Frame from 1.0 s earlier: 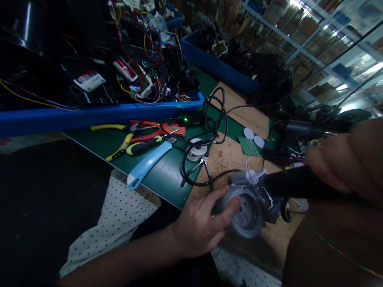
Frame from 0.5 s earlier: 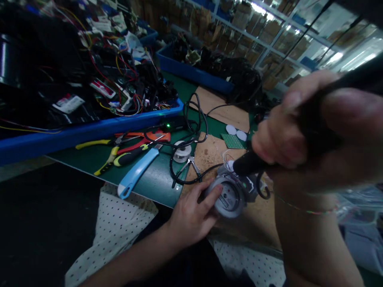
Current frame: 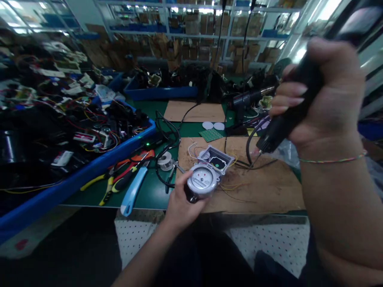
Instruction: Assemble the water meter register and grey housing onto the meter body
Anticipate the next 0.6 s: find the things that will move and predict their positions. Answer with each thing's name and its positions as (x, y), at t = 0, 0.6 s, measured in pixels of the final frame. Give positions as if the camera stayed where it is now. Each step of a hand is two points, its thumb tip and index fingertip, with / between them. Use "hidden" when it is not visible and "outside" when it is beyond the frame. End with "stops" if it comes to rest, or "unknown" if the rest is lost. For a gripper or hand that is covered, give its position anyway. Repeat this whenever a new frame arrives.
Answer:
water meter with grey housing: (207, 173) (199, 146)
black electric screwdriver: (305, 86) (357, 167)
left hand: (207, 195)/(190, 171) (199, 158)/(182, 142)
right hand: (302, 63)/(291, 86) (341, 142)/(332, 154)

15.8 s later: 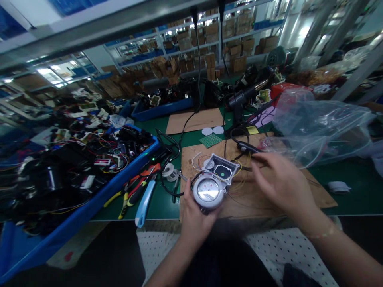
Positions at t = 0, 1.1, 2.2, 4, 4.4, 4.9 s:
left hand: (219, 205)/(189, 180) (210, 205)/(198, 181) (208, 203)/(200, 182) (211, 205)/(193, 178) (213, 199)/(200, 177) (215, 207)/(199, 184)
right hand: (252, 170)/(254, 159) (204, 202)/(190, 165) (202, 196)/(195, 181) unknown

